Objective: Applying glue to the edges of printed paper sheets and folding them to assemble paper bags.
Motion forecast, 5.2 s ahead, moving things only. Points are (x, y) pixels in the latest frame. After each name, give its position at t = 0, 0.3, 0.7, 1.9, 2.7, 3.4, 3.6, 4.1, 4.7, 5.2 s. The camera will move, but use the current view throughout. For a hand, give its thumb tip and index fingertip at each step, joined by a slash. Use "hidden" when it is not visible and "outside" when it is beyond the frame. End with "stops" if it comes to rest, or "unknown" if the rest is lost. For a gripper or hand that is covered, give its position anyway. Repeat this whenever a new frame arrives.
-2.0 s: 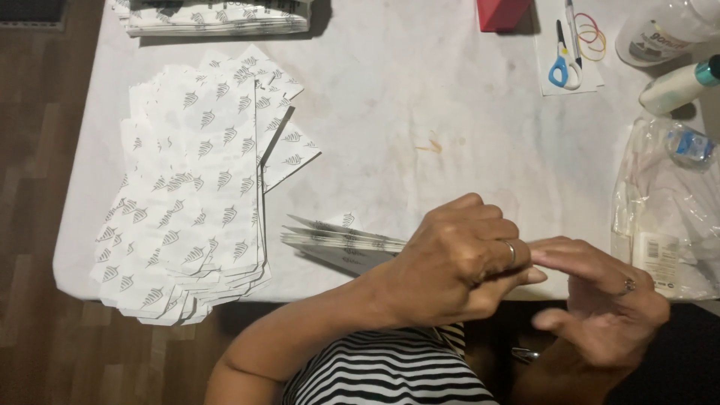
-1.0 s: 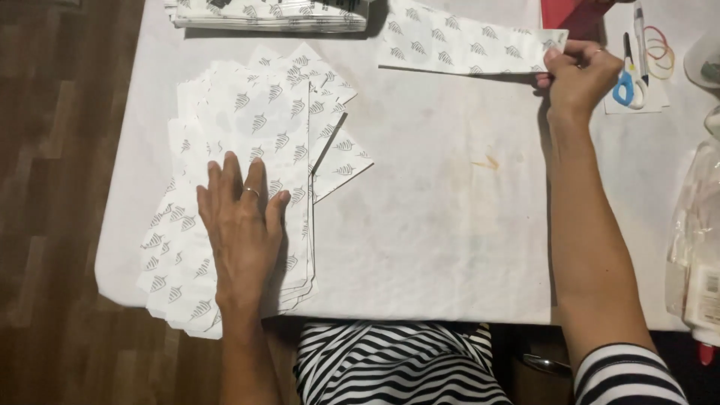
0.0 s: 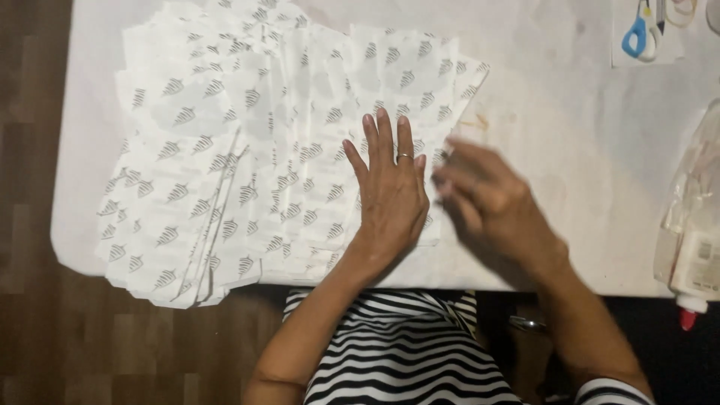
leaf-printed white paper bag: (422, 129) (454, 144) (485, 162) (486, 179) (632, 182) (640, 189) stops
leaf-printed white paper bag: hidden hidden hidden hidden (457, 140) (524, 166) (535, 179) stops
left hand: (420, 159)/(403, 118) (408, 193)/(414, 167) (458, 269)/(462, 248) (466, 269)/(471, 264) (437, 257)/(509, 236) (487, 257)/(493, 235) (488, 269)/(488, 245) (504, 284)/(504, 272) (509, 272)/(506, 265) (504, 269)/(514, 266)
right hand: (442, 189)/(436, 165) (448, 247)/(449, 217) (467, 266)/(472, 246) (487, 273)/(489, 270) (617, 255)/(615, 235) (495, 272)/(497, 254) (518, 271)/(514, 257) (518, 283)/(524, 276) (519, 276)/(523, 276) (521, 269)/(524, 265)

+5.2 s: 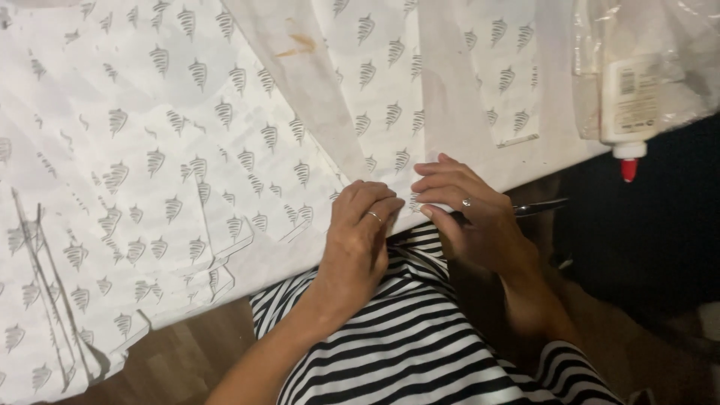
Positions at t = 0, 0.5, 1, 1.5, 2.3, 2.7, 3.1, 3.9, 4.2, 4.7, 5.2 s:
leaf-printed white paper bag: (382, 96) (440, 48) (461, 39) (465, 50) stops
leaf-printed white paper bag: hidden (267, 110) (267, 110) (253, 95) (350, 107) (351, 110) (353, 110) (404, 53) (404, 49) (409, 61) (409, 61)
leaf-printed white paper bag: hidden hidden hidden hidden (278, 121) (278, 121) (278, 121) (278, 121) (278, 121) (284, 74) (333, 67)
left hand: (392, 214)/(402, 205) (456, 163)/(465, 127) (473, 150)/(481, 112) (309, 203)/(316, 173) (392, 233)/(384, 225) (386, 224)/(380, 220) (374, 224)/(376, 204) (425, 161)/(428, 132) (427, 163)/(430, 133) (364, 164)/(345, 134) (394, 181)/(382, 146)
right hand: (413, 205)/(414, 200) (527, 130)/(526, 108) (533, 123)/(533, 102) (536, 138)/(532, 124) (398, 231)/(395, 219) (393, 223)/(401, 219) (403, 211)/(404, 213) (472, 151)/(482, 122) (472, 152)/(482, 123) (426, 169)/(429, 146) (422, 174)/(424, 147)

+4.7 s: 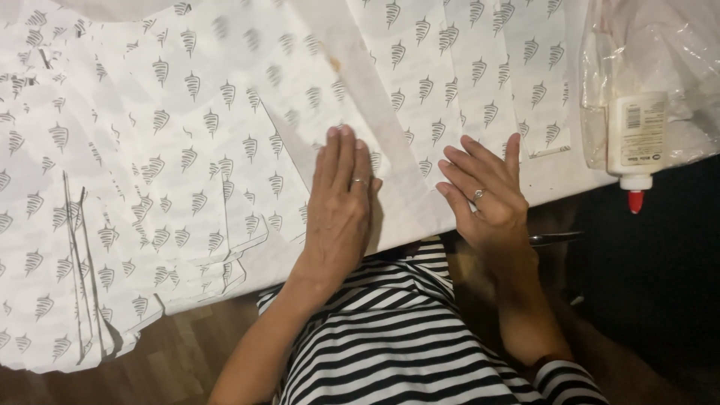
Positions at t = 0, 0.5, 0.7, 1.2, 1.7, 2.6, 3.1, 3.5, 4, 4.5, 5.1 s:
leaf-printed white paper bag: (313, 88) (358, 84) (368, 94) (369, 93) (371, 100) (384, 90) stops
leaf-printed white paper bag: hidden hidden hidden (249, 140) (249, 140) (314, 98) (312, 103) (314, 107) (313, 108) (319, 111) (319, 111)
leaf-printed white paper bag: hidden hidden hidden hidden hidden hidden hidden (183, 151) (183, 151) (237, 122) (229, 132)
left hand: (379, 175)/(363, 146) (406, 193)/(397, 159) (401, 201)/(393, 178) (396, 196)/(391, 188) (392, 191)/(389, 189) (352, 169)/(347, 138) (353, 212)/(342, 197) (348, 202)/(340, 197) (280, 201)/(282, 190) (293, 188)/(288, 159) (311, 226)/(309, 212)
right hand: (436, 185)/(441, 162) (432, 188)/(436, 163) (403, 201)/(401, 181) (403, 192)/(406, 185) (403, 184)/(407, 181) (404, 187)/(383, 173) (354, 211)/(354, 198) (352, 200)/(360, 196) (357, 196)/(351, 190) (361, 196)/(347, 189) (311, 222)/(305, 205)

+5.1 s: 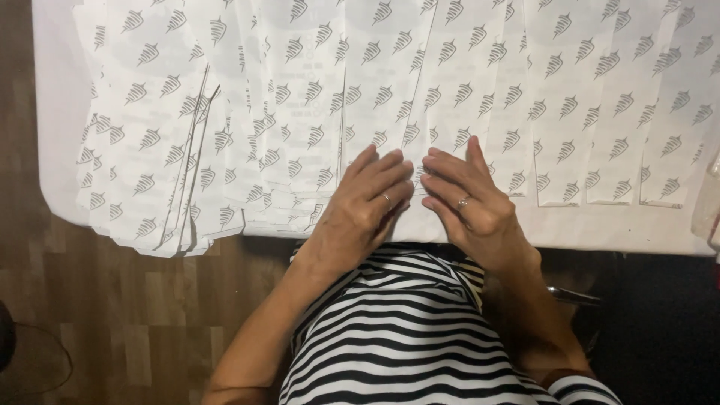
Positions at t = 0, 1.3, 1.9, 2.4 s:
leaf-printed white paper bag: (385, 84) (411, 105) (401, 96) (401, 96)
leaf-printed white paper bag: hidden (369, 97) (352, 95) (351, 99)
left hand: (415, 200)/(417, 186) (352, 173)/(363, 156) (360, 195)/(357, 167) (361, 202)/(352, 187)
right hand: (421, 196)/(421, 178) (429, 186)/(416, 184) (410, 186)/(390, 181) (369, 194)/(371, 190)

